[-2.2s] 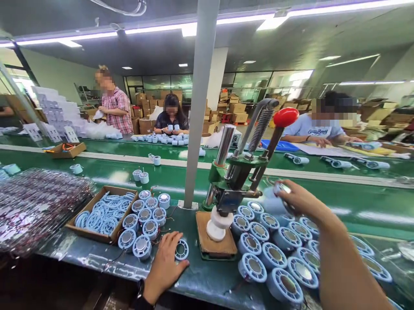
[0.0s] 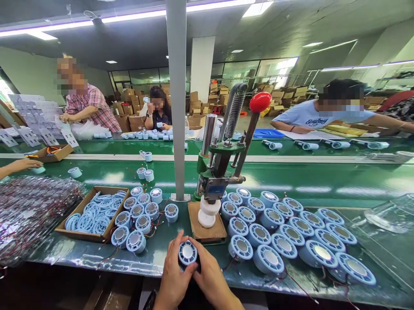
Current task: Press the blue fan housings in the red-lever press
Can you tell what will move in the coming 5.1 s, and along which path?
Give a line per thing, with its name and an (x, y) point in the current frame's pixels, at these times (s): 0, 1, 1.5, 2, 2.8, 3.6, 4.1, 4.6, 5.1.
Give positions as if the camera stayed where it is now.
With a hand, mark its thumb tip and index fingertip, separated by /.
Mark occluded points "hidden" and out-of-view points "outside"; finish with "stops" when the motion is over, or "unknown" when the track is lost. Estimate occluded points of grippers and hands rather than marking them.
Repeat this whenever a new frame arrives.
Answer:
press lever with red knob: (249, 138) (244, 142) (255, 146) (276, 194) (249, 138) stops
blue fan housing: (188, 255) (207, 215) (207, 218) (206, 217) (207, 216) (380, 250) hidden hidden hidden
blue fan housing: (171, 212) (171, 212) (171, 212) (176, 217) (179, 222) (179, 222) (180, 223) (189, 258) (191, 258)
blue plastic grille ring: hidden hidden hidden hidden hidden (171, 242) (171, 244) (184, 258) (191, 255)
left hand: (190, 261)/(183, 233) (216, 219)/(209, 202) (207, 217)/(201, 196) (177, 223)/(182, 209) (104, 200)/(100, 206) (166, 251)/(172, 237) (170, 251)/(171, 233) (183, 266)/(176, 239) (188, 267)/(189, 238)
right hand: (196, 272)/(184, 241) (256, 89)/(243, 98) (270, 96)/(257, 101) (317, 192)/(317, 179) (202, 213)/(219, 199) (367, 223)/(389, 239) (191, 230)/(187, 217) (193, 267)/(192, 243) (193, 263)/(198, 237)

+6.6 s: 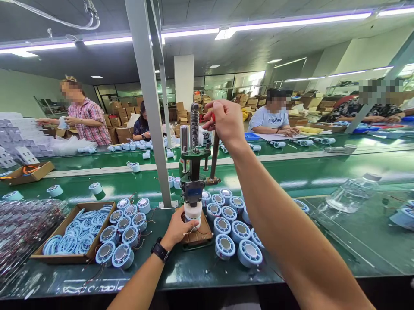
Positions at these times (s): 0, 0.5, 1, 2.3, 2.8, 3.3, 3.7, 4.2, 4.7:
press lever with red knob: (215, 148) (238, 195) (214, 146) stops
blue fan housing: (192, 220) (192, 222) (188, 223) (328, 225) hidden hidden hidden hidden hidden
blue fan housing: hidden hidden hidden hidden hidden hidden (173, 270) (177, 267) (197, 263)
blue plastic grille ring: hidden hidden hidden (168, 247) (168, 248) (168, 249) (148, 250) (160, 267) (167, 255)
left hand: (201, 223)/(195, 209) (197, 226)/(189, 202) (102, 213)/(107, 206) (169, 252)/(169, 248) unknown
right hand: (220, 101)/(206, 107) (262, 214)/(246, 210) (193, 215)/(212, 193) (324, 219)/(325, 213) unknown

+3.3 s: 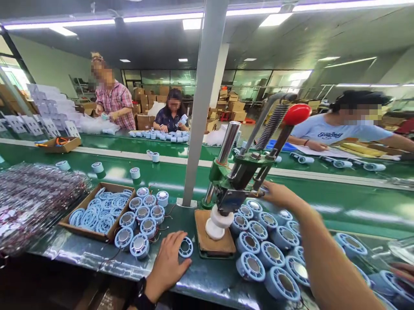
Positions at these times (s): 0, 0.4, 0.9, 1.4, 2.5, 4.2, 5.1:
press lever with red knob: (276, 151) (276, 151) (276, 151) (276, 151) (276, 151) (333, 231) (283, 150)
blue fan housing: hidden (198, 279) (203, 277) (231, 283) (213, 271) (241, 252) (218, 228)
blue fan housing: hidden hidden (170, 220) (170, 220) (170, 220) (172, 222) (187, 232)
blue plastic grille ring: (185, 247) (168, 246) (176, 265) (184, 254) (205, 266) hidden hidden
left hand: (185, 258)/(187, 234) (169, 252)/(161, 230) (171, 276)/(178, 246) (184, 262)/(184, 238) (203, 280)/(204, 248) (169, 231)/(180, 217) (119, 195)/(116, 191)
right hand: (260, 200)/(261, 190) (205, 289)/(187, 259) (198, 274)/(191, 259) (217, 280)/(220, 265) (215, 287)/(205, 251) outside/(412, 217) (212, 226)/(232, 213)

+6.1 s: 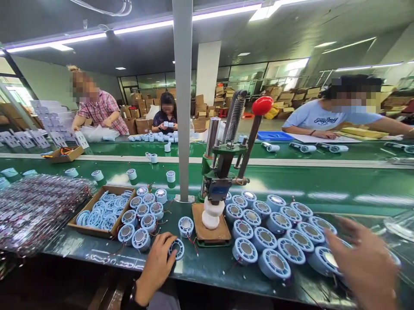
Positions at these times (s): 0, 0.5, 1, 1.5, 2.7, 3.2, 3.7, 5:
press lever with red knob: (251, 140) (251, 140) (251, 140) (251, 140) (275, 224) (261, 178) (249, 143) (249, 143)
blue fan housing: (186, 226) (186, 236) (196, 256) (196, 255) (212, 219) (211, 217) (210, 219) (345, 223)
blue plastic grille ring: (176, 249) (173, 247) (196, 254) (196, 254) hidden hidden hidden hidden
left hand: (173, 250)/(178, 238) (174, 253)/(173, 231) (195, 265)/(200, 233) (199, 262)/(194, 239) (219, 224)/(208, 197) (216, 224)/(205, 198) (196, 239)/(192, 214) (178, 247)/(184, 241)
right hand: (297, 230)/(294, 219) (189, 247)/(181, 228) (202, 266)/(199, 241) (217, 246)/(206, 222) (240, 182)/(241, 183) unknown

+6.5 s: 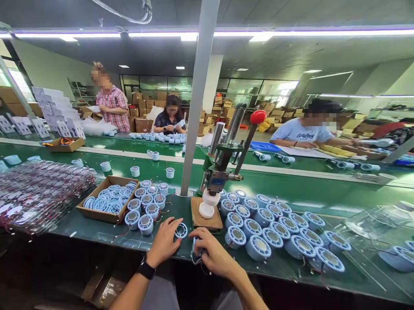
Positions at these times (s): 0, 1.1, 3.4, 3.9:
blue fan housing: (197, 248) (200, 243) (209, 204) (209, 208)
blue plastic grille ring: (180, 230) (198, 242) hidden hidden
left hand: (177, 239)/(184, 220) (194, 253)/(197, 228) (184, 155)/(183, 152) (194, 160)/(191, 156)
right hand: (208, 259)/(194, 259) (201, 249)/(205, 230) (206, 203)/(222, 194) (203, 204)/(217, 196)

